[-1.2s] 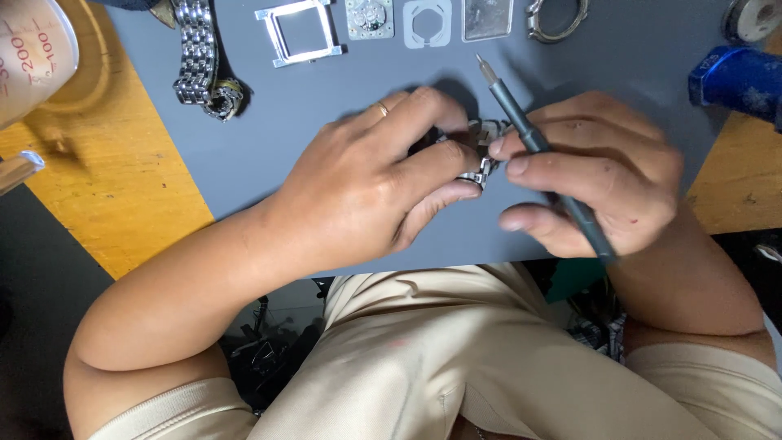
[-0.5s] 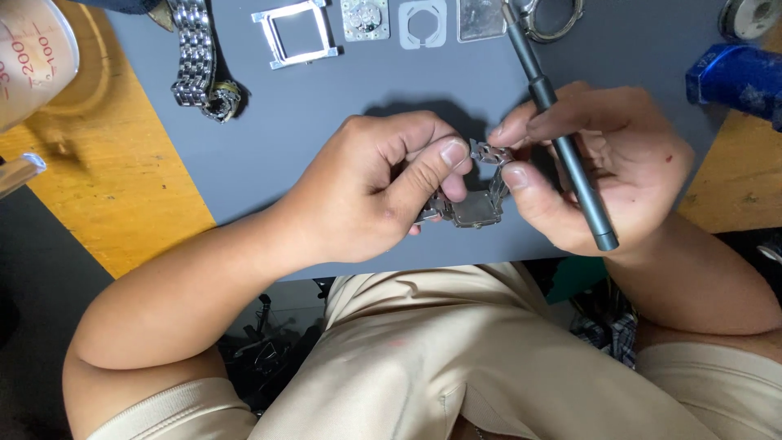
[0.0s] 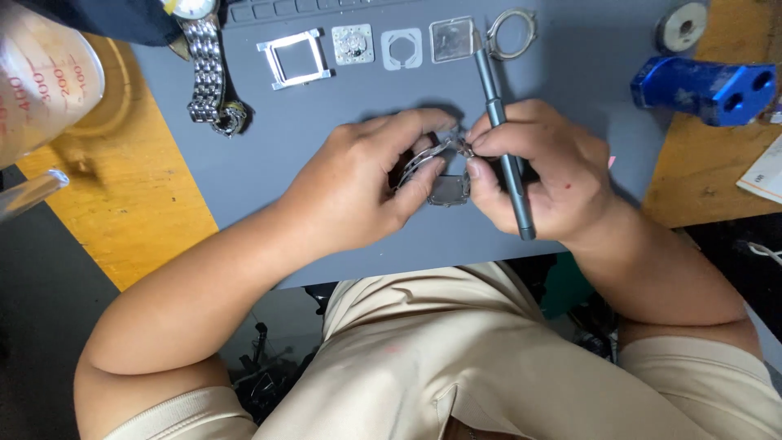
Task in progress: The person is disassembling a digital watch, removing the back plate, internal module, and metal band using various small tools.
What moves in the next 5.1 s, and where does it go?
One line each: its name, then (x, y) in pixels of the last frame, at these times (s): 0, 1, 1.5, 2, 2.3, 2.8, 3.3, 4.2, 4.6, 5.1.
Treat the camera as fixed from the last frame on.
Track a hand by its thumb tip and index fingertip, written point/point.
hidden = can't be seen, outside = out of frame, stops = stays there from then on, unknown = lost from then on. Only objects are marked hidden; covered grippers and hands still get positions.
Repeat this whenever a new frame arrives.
silver watch with metal link band: (440, 169) (432, 162) (430, 139) (429, 132) (428, 136) (427, 141) (428, 151) stops
dark gray precision screwdriver: (503, 137) (561, 59) stops
thin dark metal tweezers: hidden hidden (504, 99) (487, 107) (487, 109) (454, 112) (450, 122) (468, 124) (466, 132) (463, 134)
left hand: (442, 164)/(457, 130) (421, 133)/(432, 109) (424, 99)/(426, 91) (420, 92)/(426, 89) (417, 92)/(425, 92) (410, 96)/(412, 111) (405, 106)/(398, 125) (421, 110)/(410, 111) (410, 106)/(421, 107) (422, 108)/(423, 107)
right hand: (469, 159)/(478, 147) outside (480, 102)/(474, 89) (449, 103)/(446, 103) (449, 104)/(446, 104) (444, 108)/(440, 104) (446, 111)/(437, 116) (445, 109)/(443, 103) (442, 116)/(451, 116) (448, 118)/(445, 117)

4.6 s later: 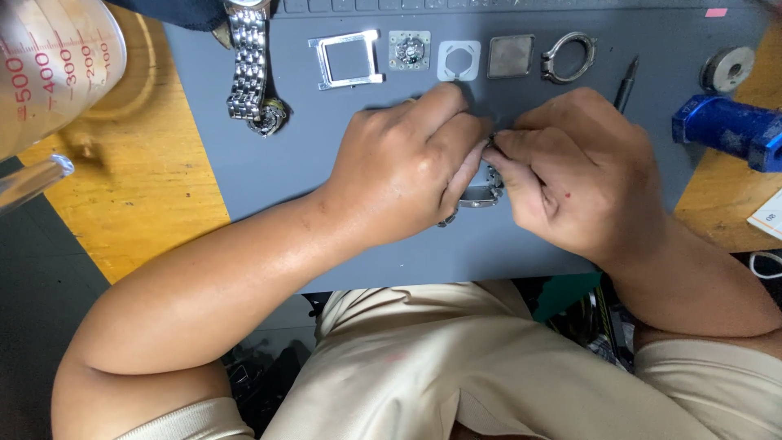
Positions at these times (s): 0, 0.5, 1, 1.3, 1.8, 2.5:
silver watch with metal link band: (480, 182) (479, 183) (479, 178) (487, 168) (507, 182) (507, 214)
thin dark metal tweezers: (519, 164) (516, 166) (520, 163) (576, 146) (576, 146) (593, 180)
left hand: (464, 131)/(474, 132) (476, 134)/(475, 132) (484, 136)/(484, 115) (500, 143)/(476, 131) (525, 202)/(508, 165) (527, 242)/(517, 224)
right hand: (496, 144)/(504, 144) (503, 147)/(498, 144) (503, 152)/(509, 147) (540, 127)/(545, 132) (539, 147)/(554, 132) (557, 170)/(559, 157)

